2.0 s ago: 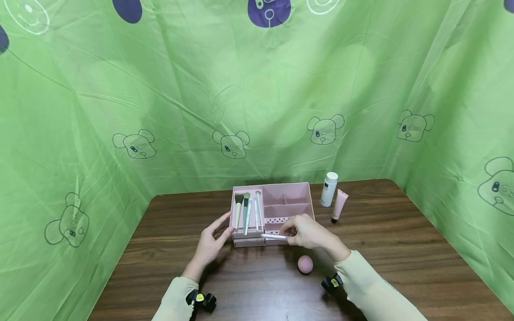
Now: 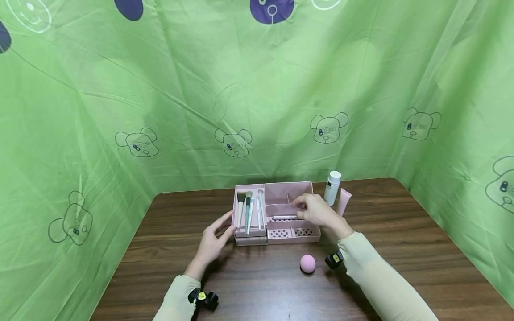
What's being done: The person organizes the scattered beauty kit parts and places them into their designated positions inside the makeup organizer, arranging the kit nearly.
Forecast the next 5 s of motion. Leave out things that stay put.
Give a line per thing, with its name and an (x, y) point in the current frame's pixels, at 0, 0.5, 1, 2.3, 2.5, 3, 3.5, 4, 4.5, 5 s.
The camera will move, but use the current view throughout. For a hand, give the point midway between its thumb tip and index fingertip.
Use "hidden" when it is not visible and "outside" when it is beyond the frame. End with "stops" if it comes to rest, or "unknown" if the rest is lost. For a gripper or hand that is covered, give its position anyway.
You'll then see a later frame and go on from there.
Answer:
pink makeup sponge: (308, 263) (308, 263) (308, 263) (308, 263) (308, 263) (308, 263) (307, 264) (307, 264) (304, 259) (293, 249)
right hand: (295, 211) (295, 212) (297, 217) (301, 242) (302, 249) (304, 256) (305, 264) (305, 265) (301, 260) (291, 248)

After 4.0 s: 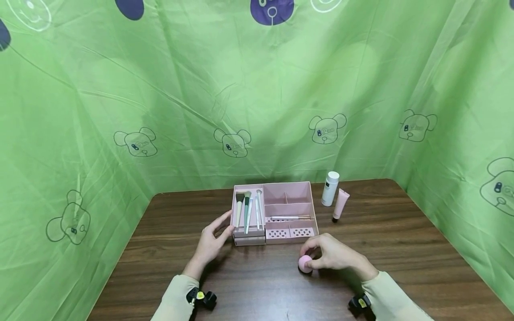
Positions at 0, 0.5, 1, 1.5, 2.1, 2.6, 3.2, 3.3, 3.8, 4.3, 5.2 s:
pink makeup sponge: (305, 264) (302, 259) (292, 248) (283, 235) (276, 230) (275, 226) (274, 225) (274, 225) (274, 231) stops
right hand: (304, 265) (299, 260) (289, 248) (280, 234) (272, 228) (271, 223) (271, 223) (271, 222) (275, 223) (284, 219) (310, 208)

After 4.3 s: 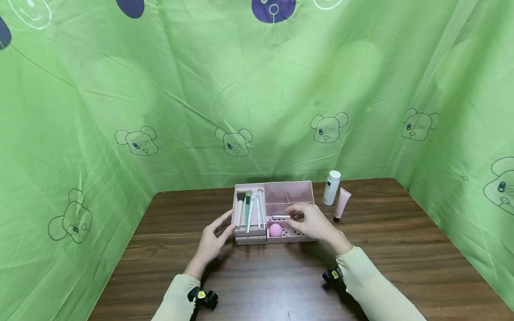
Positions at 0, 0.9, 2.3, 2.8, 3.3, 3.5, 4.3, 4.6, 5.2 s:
right hand: (285, 219) (311, 207) (335, 189) (341, 188) (344, 192) (344, 194) (342, 201) (342, 202) (336, 196)

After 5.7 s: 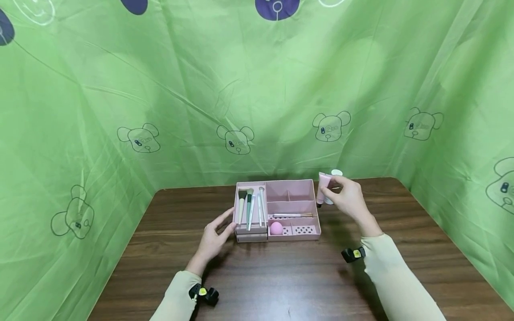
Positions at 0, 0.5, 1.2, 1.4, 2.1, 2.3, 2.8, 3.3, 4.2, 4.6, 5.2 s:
pink tube with black cap: (322, 190) (312, 185) (301, 184) (298, 183) (288, 182) (287, 182) (287, 185) (288, 187) (287, 191) (283, 192) (275, 190)
right hand: (324, 187) (312, 181) (302, 180) (298, 180) (288, 178) (287, 178) (287, 181) (287, 183) (287, 188) stops

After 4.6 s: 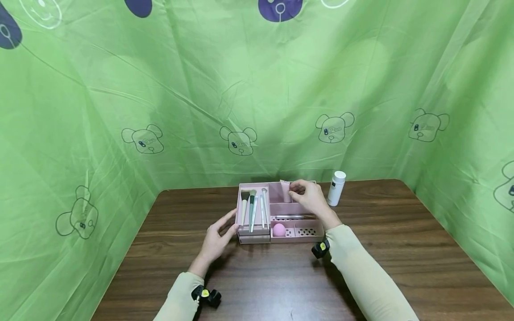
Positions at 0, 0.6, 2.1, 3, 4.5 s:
right hand: (289, 191) (293, 191) (319, 179) (332, 175) (341, 177)

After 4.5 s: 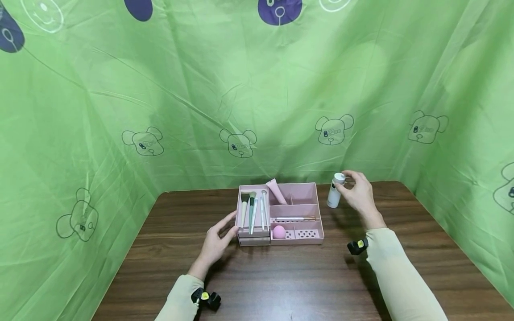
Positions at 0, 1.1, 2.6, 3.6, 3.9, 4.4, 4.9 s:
white bottle: (336, 190) (335, 191) (331, 183) (323, 182) (317, 182) (314, 182) (312, 184)
right hand: (340, 179) (337, 187) (333, 178) (325, 176) (321, 176) (316, 177) (313, 180)

